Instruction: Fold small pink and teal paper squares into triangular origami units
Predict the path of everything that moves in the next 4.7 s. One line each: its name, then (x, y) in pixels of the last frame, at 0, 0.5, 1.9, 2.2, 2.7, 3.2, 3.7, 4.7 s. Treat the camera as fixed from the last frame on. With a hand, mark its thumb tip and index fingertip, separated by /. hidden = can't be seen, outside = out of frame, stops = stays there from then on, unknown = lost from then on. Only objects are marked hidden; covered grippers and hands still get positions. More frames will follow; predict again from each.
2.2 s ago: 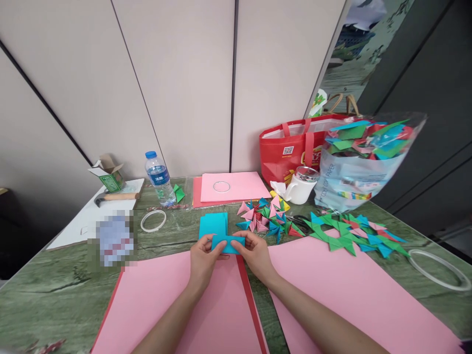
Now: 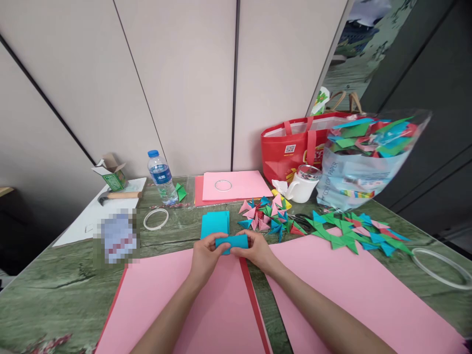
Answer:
teal paper square: (232, 243) (231, 244) (229, 238) (230, 240) (243, 225) (225, 235) (231, 237) (227, 241)
left hand: (231, 244)/(228, 237) (230, 243)/(227, 237) (233, 249)/(223, 227) (233, 249)/(226, 236) (212, 231)/(205, 228) (230, 241)/(224, 233) (237, 252)/(232, 238) (225, 241)/(225, 237)
right hand: (231, 251)/(236, 241) (232, 253)/(235, 239) (234, 246)/(233, 241) (234, 247)/(232, 242) (244, 234)/(243, 221) (230, 253)/(229, 239) (234, 244)/(230, 231) (237, 250)/(229, 241)

